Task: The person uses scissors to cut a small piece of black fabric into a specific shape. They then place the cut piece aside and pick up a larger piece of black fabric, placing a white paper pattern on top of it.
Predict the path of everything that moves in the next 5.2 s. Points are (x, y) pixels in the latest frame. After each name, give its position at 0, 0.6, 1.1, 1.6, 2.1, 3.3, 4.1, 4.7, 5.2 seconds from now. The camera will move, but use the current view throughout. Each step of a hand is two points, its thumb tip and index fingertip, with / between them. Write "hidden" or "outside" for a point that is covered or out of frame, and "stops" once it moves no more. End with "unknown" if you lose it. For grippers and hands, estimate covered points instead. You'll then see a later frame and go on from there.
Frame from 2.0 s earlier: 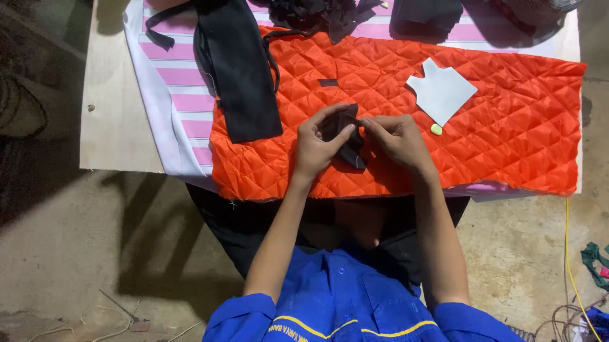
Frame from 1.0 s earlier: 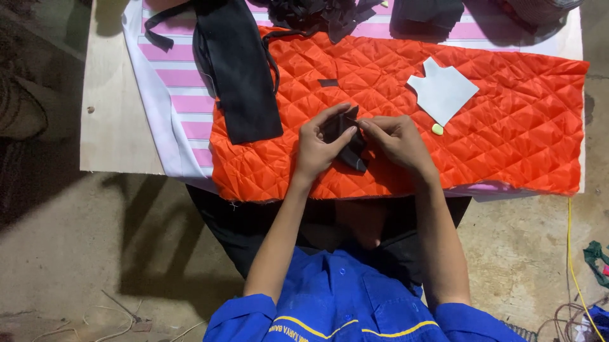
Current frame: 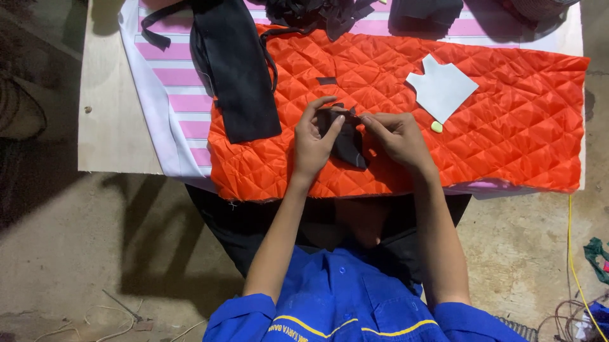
small black fabric piece with chalk marks: (347, 141) (346, 143) (345, 139) (352, 111) (354, 116) (349, 83) (350, 85) stops
small scissors (thread snips): (360, 119) (375, 117) (375, 100) (375, 55) (374, 57) (374, 46) (369, 52) (368, 61) (367, 59)
left hand: (342, 116)/(334, 95) (349, 121)/(336, 92) (349, 117)/(338, 91) (353, 78)/(358, 73) (359, 83)/(361, 74) (353, 51)/(352, 32) (359, 62)/(357, 32) (364, 71)/(363, 36) (360, 72)/(361, 38)
right hand: (364, 121)/(359, 132) (355, 122)/(353, 112) (361, 107)/(357, 100) (361, 63)/(367, 68) (358, 67)/(358, 64) (372, 40)/(371, 70) (365, 54)/(373, 84) (371, 63)/(366, 81) (369, 58)/(378, 86)

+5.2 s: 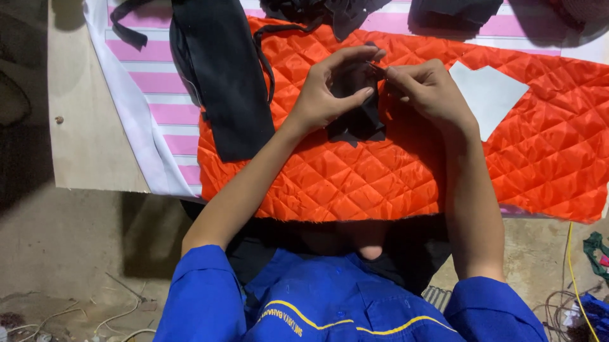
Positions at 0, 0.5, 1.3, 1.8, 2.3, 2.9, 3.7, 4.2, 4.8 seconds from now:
left hand: (373, 90)/(377, 49) (374, 94)/(378, 53) (374, 95)/(379, 51) (367, 73)/(361, 40) (364, 72)/(352, 45) (364, 73)/(352, 44) (366, 74)/(354, 47) (366, 75)/(354, 46) (362, 71)/(352, 46)
right hand: (385, 71)/(393, 104) (383, 75)/(394, 107) (379, 74)/(388, 106) (388, 66)/(398, 101) (383, 67)/(399, 101) (382, 70)/(390, 102) (382, 68)/(396, 101) (380, 69)/(384, 100) (380, 70)/(377, 95)

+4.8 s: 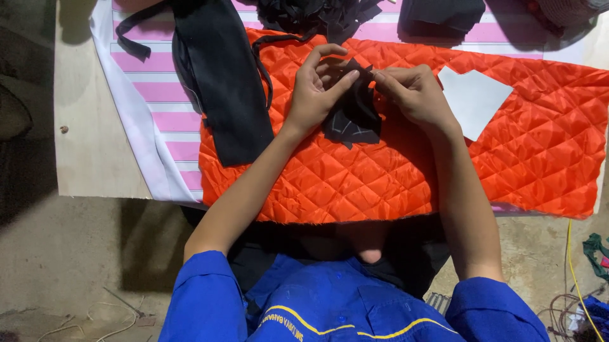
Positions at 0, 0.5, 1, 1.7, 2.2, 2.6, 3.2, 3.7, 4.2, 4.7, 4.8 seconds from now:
right hand: (373, 75)/(370, 99) (370, 77)/(367, 99) (369, 77)/(365, 97) (369, 76)/(367, 98) (370, 75)/(374, 104) (370, 75)/(376, 106) (369, 76)/(370, 102) (370, 77)/(374, 104) (369, 75)/(382, 105) (377, 68)/(394, 100) (374, 69)/(396, 101)

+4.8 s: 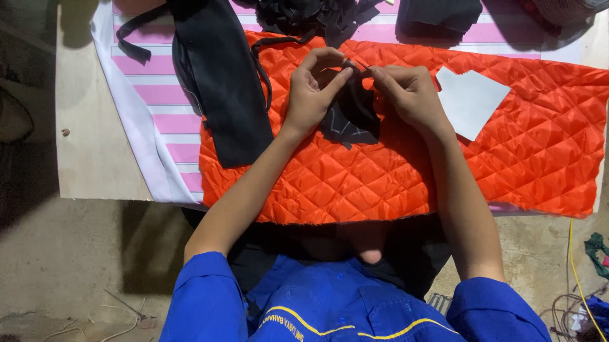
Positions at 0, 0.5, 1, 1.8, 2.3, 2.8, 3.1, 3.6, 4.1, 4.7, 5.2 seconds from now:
left hand: (350, 72)/(344, 55) (348, 70)/(347, 58) (348, 70)/(328, 44) (355, 76)/(340, 54) (357, 78)/(342, 53) (356, 76)/(348, 59) (357, 79)/(354, 59) (356, 77)/(358, 59) (360, 83)/(361, 63) (360, 83)/(362, 63) (357, 80)/(355, 56)
right hand: (372, 70)/(394, 101) (371, 73)/(360, 74) (371, 71)/(365, 88) (369, 73)/(382, 104) (368, 74)/(381, 104) (368, 75)/(373, 102) (368, 75)/(371, 100) (368, 75)/(369, 101) (366, 76)/(372, 104) (367, 76)/(377, 105) (366, 75)/(363, 98)

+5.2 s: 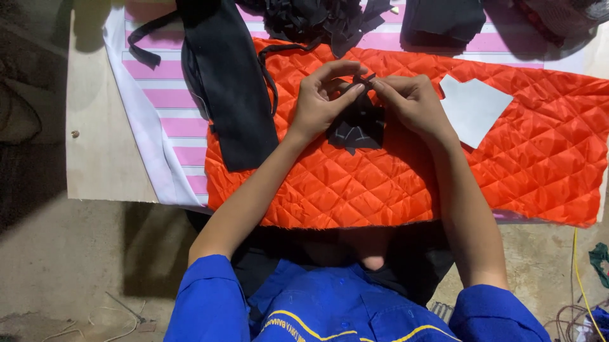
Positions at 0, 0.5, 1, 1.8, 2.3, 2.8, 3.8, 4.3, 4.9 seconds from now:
small black fabric piece with chalk marks: (358, 121) (359, 117) (359, 116) (360, 117) (356, 122) (360, 139) (356, 138) (354, 130) (365, 131)
small scissors (thread snips): (371, 83) (411, 55) (409, 112) (393, 134) (392, 140) (397, 139) (407, 143) (404, 142) (402, 142)
left hand: (362, 88)/(361, 65) (360, 78)/(358, 53) (357, 70)/(363, 54) (361, 146)/(355, 146) (348, 134)/(337, 131) (347, 145)/(355, 136) (347, 144)/(353, 139) (353, 144)/(351, 119) (360, 133)/(376, 128)
right hand: (371, 83)/(368, 105) (425, 57)/(392, 72) (384, 115)/(391, 121) (370, 142)/(381, 130) (372, 145)/(377, 137) (377, 144)/(379, 138) (381, 144)/(382, 132) stops

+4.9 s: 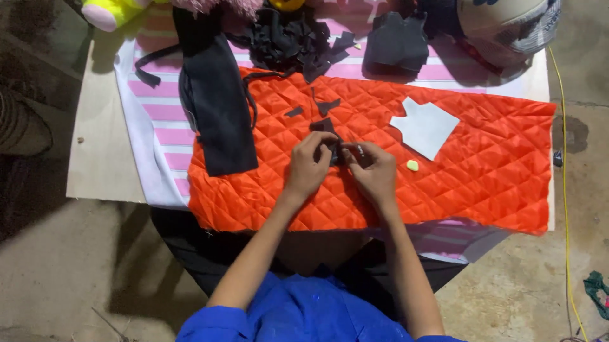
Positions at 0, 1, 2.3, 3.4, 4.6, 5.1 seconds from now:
small black fabric piece with chalk marks: (329, 143) (313, 139) (334, 135) (327, 131) stops
small scissors (thread snips): (362, 153) (352, 140) (361, 147) (360, 138) (365, 141) (360, 135)
left hand: (324, 145)/(337, 140) (306, 138)/(311, 113) (330, 141)/(328, 118) (322, 137)/(312, 114) (329, 140)/(326, 122) (329, 129)/(336, 112)
right hand: (342, 150)/(344, 143) (334, 141)/(330, 126) (344, 152)/(346, 139) (344, 141)/(344, 128) (349, 144)/(346, 130) (346, 136)/(344, 122)

